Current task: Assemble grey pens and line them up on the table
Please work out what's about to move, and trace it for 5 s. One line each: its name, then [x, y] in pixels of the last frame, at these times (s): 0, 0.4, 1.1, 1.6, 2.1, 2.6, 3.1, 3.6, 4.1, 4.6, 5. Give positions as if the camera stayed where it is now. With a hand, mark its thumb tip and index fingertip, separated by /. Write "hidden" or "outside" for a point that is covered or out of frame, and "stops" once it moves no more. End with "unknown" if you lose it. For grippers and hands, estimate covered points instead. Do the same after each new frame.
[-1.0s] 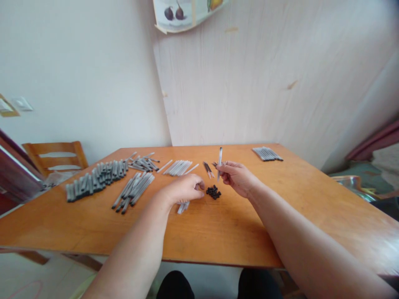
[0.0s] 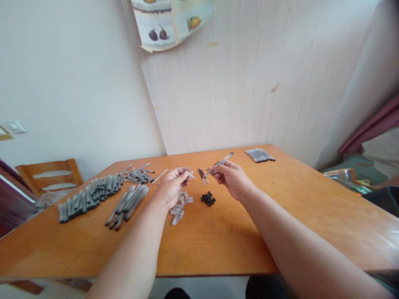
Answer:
grey pen: [220, 164] [217, 164] [211, 167] [210, 168] [207, 170] [207, 171] [209, 170] [209, 170] [199, 183] [217, 208] [260, 181]
translucent pen cap: [190, 174] [190, 173] [197, 175] [200, 176] [199, 177] [199, 178] [200, 177] [194, 175] [181, 178] [192, 189] [237, 167]
left hand: [189, 174]/[189, 172] [189, 172]/[188, 173] [196, 175]/[195, 178] [199, 176]/[198, 179] [199, 176]/[198, 180] [199, 177]/[198, 181] [200, 176]/[198, 179] [194, 175]/[191, 176] [178, 180]/[174, 178] [187, 190]/[183, 183] [168, 202]/[168, 193]
right hand: [213, 168]/[216, 169] [210, 168]/[213, 169] [206, 171]/[209, 172] [208, 168]/[210, 173] [207, 170]/[209, 174] [207, 171]/[210, 174] [208, 169]/[210, 173] [223, 157]/[223, 162] [213, 176]/[213, 177] [232, 201]/[232, 205] [266, 184]/[266, 188]

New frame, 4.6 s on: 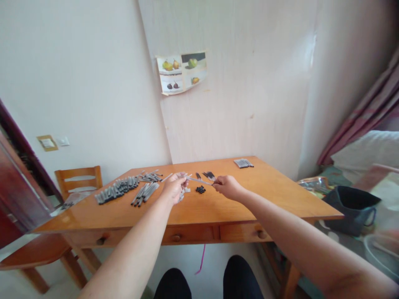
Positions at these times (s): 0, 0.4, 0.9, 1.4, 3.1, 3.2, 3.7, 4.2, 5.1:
grey pen: [201, 181] [230, 172] [250, 163] [240, 162] [246, 162] stops
translucent pen cap: [190, 179] [221, 167] [243, 158] hidden hidden hidden hidden hidden hidden
left hand: [187, 178]/[185, 175] [174, 188]/[175, 184] [172, 191]/[170, 183] [174, 194]/[172, 187] [174, 194]/[173, 193] [174, 194]/[172, 192] [174, 193]/[171, 189] [172, 192]/[171, 189] [168, 194]/[168, 191]
right hand: [215, 186]/[216, 189] [239, 177]/[240, 181] [256, 167]/[256, 171] [247, 164]/[248, 167] [246, 164]/[247, 167] [247, 163]/[248, 167] [234, 161]/[235, 163] [219, 167]/[222, 165] [218, 174]/[219, 176]

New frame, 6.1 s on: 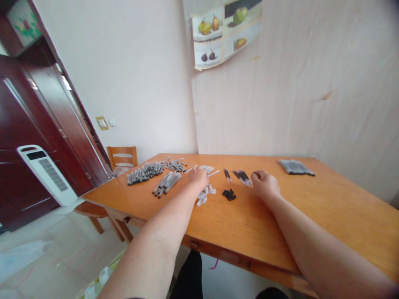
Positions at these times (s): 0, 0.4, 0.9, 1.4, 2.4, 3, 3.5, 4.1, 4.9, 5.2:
grey pen barrel: hidden hidden [207, 161] [196, 159] [194, 162] [195, 161] [197, 161] [208, 164] [215, 171] [221, 174]
black ink refill: hidden hidden hidden hidden [246, 176] [253, 176] [256, 171] [237, 164] [233, 171] [234, 172]
left hand: [206, 177]/[208, 176] [207, 178]/[208, 175] [205, 166]/[204, 162] [200, 163]/[200, 160] [198, 163]/[197, 157] [199, 163]/[198, 158] [200, 162]/[200, 158] [211, 166]/[214, 162] [218, 173]/[222, 169] [223, 176]/[228, 173]
right hand: [253, 175]/[252, 178] [253, 175]/[252, 178] [255, 175]/[254, 177] [255, 181]/[255, 183] [257, 183]/[258, 185] [258, 183]/[260, 185] [263, 180]/[264, 183] [254, 164]/[257, 161] [250, 168]/[254, 165] [248, 167]/[253, 166]

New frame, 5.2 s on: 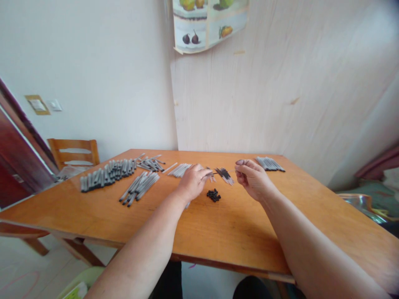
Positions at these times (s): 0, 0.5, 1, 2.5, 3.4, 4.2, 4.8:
small black pen plug: hidden hidden [220, 194] [206, 206] [206, 206] [223, 195] [222, 192]
right hand: [235, 167]/[239, 166] [229, 169]/[231, 173] [225, 198]/[221, 197] [222, 179]/[223, 177] [209, 209]/[210, 208] [227, 195]/[223, 195] [226, 193]/[223, 193]

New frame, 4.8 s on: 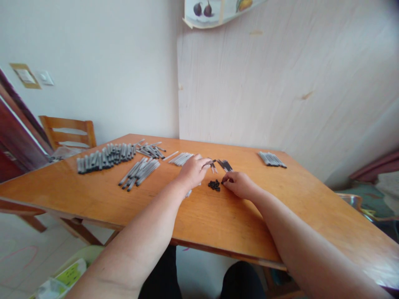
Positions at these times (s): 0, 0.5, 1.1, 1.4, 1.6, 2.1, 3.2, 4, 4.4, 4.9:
grey pen barrel: [208, 164] [209, 164] [213, 170] [214, 170] [214, 171] [216, 171] [200, 176] [183, 245] [180, 258] [174, 251]
small black pen plug: [223, 184] [222, 185] [222, 168] [222, 168] [222, 168] [223, 169] [195, 156] [175, 212] [172, 220] [165, 218]
left hand: [209, 166]/[212, 163] [209, 167]/[213, 164] [216, 172]/[220, 170] [217, 172]/[220, 171] [217, 173]/[220, 171] [218, 173]/[221, 173] [206, 171]/[204, 164] [181, 237]/[181, 209] [180, 245]/[181, 215] [142, 237]/[161, 218]
right hand: [226, 184]/[223, 184] [227, 184]/[224, 183] [225, 169]/[223, 168] [225, 170]/[224, 172] [225, 171]/[224, 172] [225, 170]/[226, 174] [203, 191]/[202, 197] [190, 275]/[188, 276] [189, 284]/[185, 286] [187, 282]/[188, 285]

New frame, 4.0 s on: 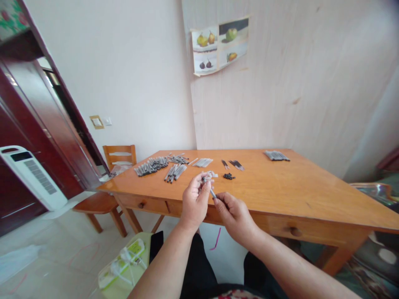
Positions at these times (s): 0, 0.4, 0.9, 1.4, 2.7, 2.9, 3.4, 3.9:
left hand: [210, 182]/[208, 175] [210, 185]/[208, 177] [194, 181]/[199, 180] [199, 183]/[200, 183] [198, 181]/[203, 180] [200, 180]/[202, 182] [202, 183]/[205, 181] [205, 182]/[203, 185]
right hand: [217, 202]/[216, 207] [216, 204]/[215, 210] [216, 204]/[216, 210] [215, 204]/[215, 212] [217, 200]/[216, 213] [217, 200]/[218, 214] stops

